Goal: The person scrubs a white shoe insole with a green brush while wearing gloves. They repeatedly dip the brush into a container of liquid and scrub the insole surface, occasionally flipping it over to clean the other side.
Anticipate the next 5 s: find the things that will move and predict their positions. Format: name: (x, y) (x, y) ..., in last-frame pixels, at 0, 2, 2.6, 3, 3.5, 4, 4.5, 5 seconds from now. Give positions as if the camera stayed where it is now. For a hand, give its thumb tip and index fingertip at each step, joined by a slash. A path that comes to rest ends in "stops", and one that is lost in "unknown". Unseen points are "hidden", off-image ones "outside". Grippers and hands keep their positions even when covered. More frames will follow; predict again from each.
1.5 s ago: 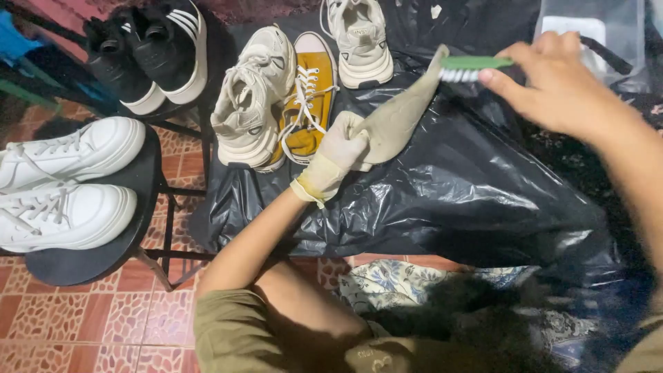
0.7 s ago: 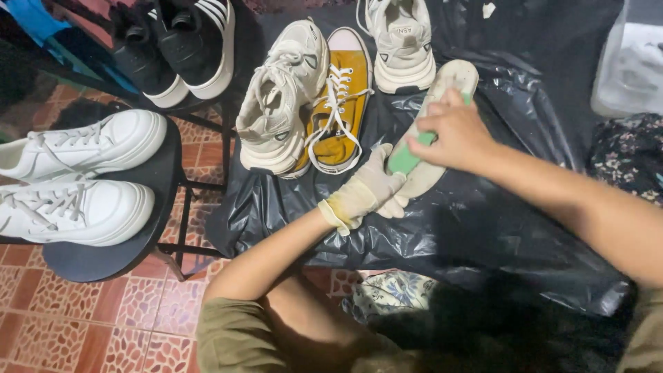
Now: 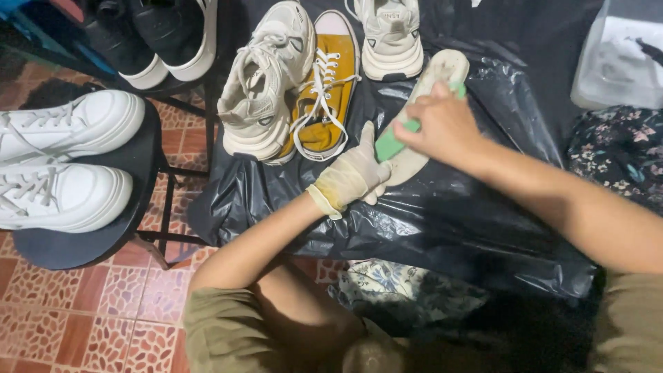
white shoe insole: (422, 119) (434, 106) (426, 101) (425, 116) (428, 118) (426, 115) stops
green scrub brush: (414, 124) hidden (445, 96) (451, 96) (426, 126) (432, 116) (434, 124) (429, 127)
left hand: (381, 168)/(362, 131) (383, 145)/(390, 140) (398, 154)/(382, 137) (398, 168)/(377, 135) (404, 184)/(383, 133) (404, 182)/(382, 128) (403, 182)/(380, 148) (399, 173)/(375, 149)

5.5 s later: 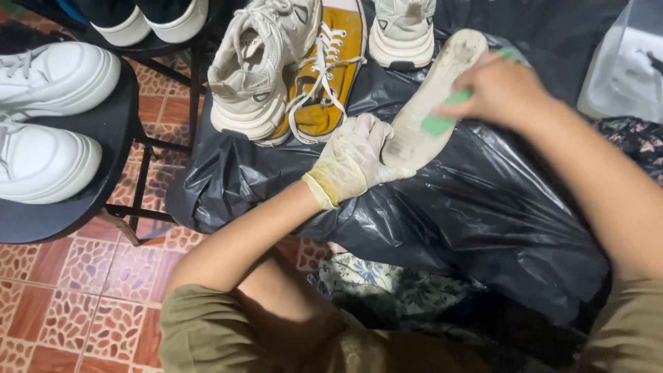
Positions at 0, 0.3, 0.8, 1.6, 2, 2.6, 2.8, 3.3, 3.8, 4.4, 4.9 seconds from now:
white shoe insole: (434, 104) (435, 104) (429, 103) (429, 120) (435, 117) (432, 116) (430, 116) (431, 115) (432, 119) (435, 121) (440, 117)
green scrub brush: (464, 96) (443, 124) (460, 94) (465, 96) (452, 107) (442, 117) (419, 145) (439, 124) (440, 122) (445, 119) (431, 144)
left hand: (413, 176)/(390, 137) (406, 202)/(388, 137) (373, 250)/(361, 160) (405, 176)/(398, 121) (409, 191)/(403, 121) (406, 191)/(400, 125) (405, 192)/(398, 125) (402, 195)/(396, 124) (404, 198)/(400, 126) (396, 202)/(403, 125) (407, 183)/(400, 101)
right hand: (435, 120)/(459, 104) (424, 141)/(443, 121) (433, 112)/(456, 101) (445, 90)/(467, 99) (423, 113)/(445, 111) (407, 132)/(435, 125) (395, 157)/(420, 137) (404, 140)/(436, 130) (407, 143)/(435, 130) (412, 129)/(444, 124) (405, 148)/(433, 138)

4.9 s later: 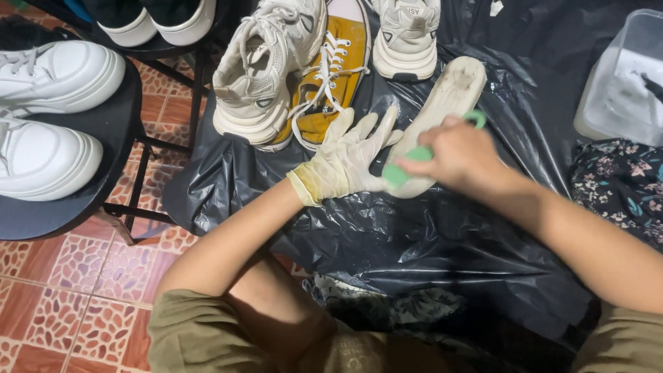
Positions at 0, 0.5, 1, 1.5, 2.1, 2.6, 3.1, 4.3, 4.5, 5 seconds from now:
white shoe insole: (437, 125) (434, 130) (434, 133) (428, 146) (433, 131) (433, 134) (436, 132) (442, 125) stops
green scrub brush: (428, 152) (447, 126) (430, 155) (460, 115) (478, 155) (439, 184) (457, 182) (449, 177) (475, 146) (453, 179)
left hand: (404, 190)/(398, 110) (399, 190)/(402, 119) (394, 196)/(405, 129) (389, 199)/(400, 147) (399, 192)/(407, 148) (392, 198)/(393, 133) (394, 195)/(397, 127) (400, 188)/(406, 130) (402, 187)/(407, 131) (402, 195)/(405, 126)
right hand: (402, 156)/(430, 146) (412, 141)/(443, 135) (406, 159)/(429, 152) (446, 123)/(461, 117) (493, 169)/(472, 122) (453, 207)/(436, 175) (468, 191)/(453, 173) (461, 183)/(449, 169) (475, 162)/(470, 149) (458, 182)/(453, 171)

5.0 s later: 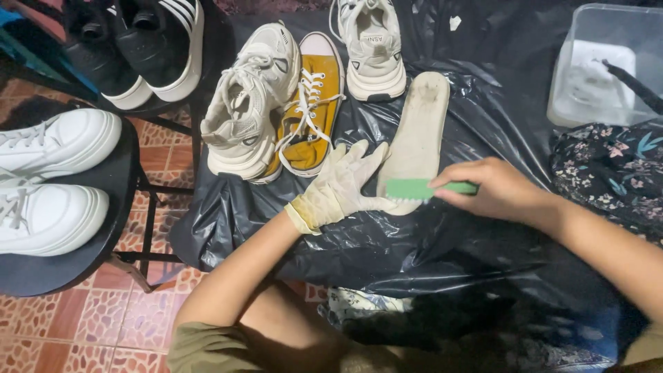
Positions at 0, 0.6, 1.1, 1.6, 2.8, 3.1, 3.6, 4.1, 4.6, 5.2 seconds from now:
green scrub brush: (435, 189) (435, 191) (459, 146) (432, 191) (437, 138) (439, 139) (428, 198) (428, 176) (438, 206) (433, 200)
right hand: (440, 191)/(434, 181) (446, 195)/(437, 185) (459, 165)/(455, 156) (442, 194)/(433, 190) (440, 150)/(433, 132) (441, 153)/(434, 133) (438, 204)/(417, 185) (436, 186)/(423, 166) (448, 211)/(427, 193) (448, 209)/(427, 193)

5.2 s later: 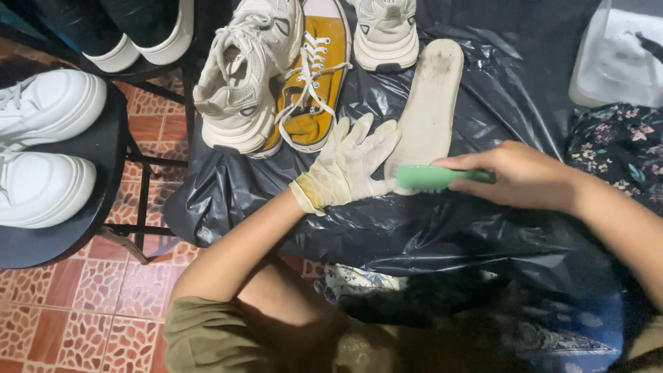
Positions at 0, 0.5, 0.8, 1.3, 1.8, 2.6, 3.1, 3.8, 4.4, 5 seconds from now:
green scrub brush: (448, 177) (480, 124) (471, 151) (468, 132) (445, 164) (451, 108) (440, 164) (453, 185) (450, 188) (457, 171)
left hand: (396, 186)/(395, 130) (399, 185)/(394, 127) (398, 184)/(393, 128) (397, 185)/(393, 128) (399, 191)/(381, 118) (397, 190)/(380, 116) (394, 192)/(391, 129) (383, 174)/(392, 138) (381, 173)/(392, 138) (384, 168)/(395, 130)
right hand: (464, 187)/(440, 169) (488, 143)/(473, 122) (482, 158)/(468, 146) (477, 143)/(470, 128) (454, 169)/(439, 152) (454, 128)/(443, 108) (452, 165)/(441, 148) (467, 191)/(442, 174) (461, 195)/(438, 179) (472, 178)/(450, 159)

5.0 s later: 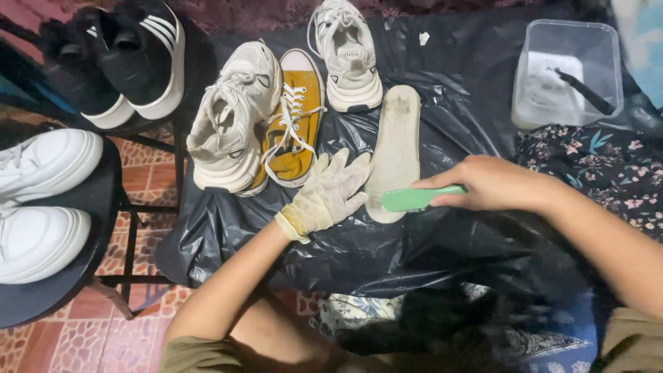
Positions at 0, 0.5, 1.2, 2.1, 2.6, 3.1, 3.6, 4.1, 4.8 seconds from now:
white shoe insole: (396, 154) (402, 155) (398, 158) (401, 181) (376, 185) (378, 183) (374, 184) (379, 195) (381, 177)
green scrub brush: (427, 196) (568, 93) (596, 85) (595, 85) (406, 180) (422, 144) (424, 150) (423, 151) (422, 140)
left hand: (362, 197)/(370, 163) (394, 212)/(385, 173) (377, 216)/(369, 152) (375, 207)/(369, 181) (372, 213)/(349, 177) (366, 208)/(359, 185) (354, 195)/(349, 178) (377, 282)/(374, 214) (357, 208)/(379, 201)
right hand: (440, 202)/(419, 186) (579, 99)/(588, 96) (592, 101)/(594, 104) (586, 105)/(579, 81) (416, 185)/(412, 176) (427, 157)/(422, 149) (427, 159)/(423, 153) (430, 154)/(423, 146) (429, 144)/(421, 134)

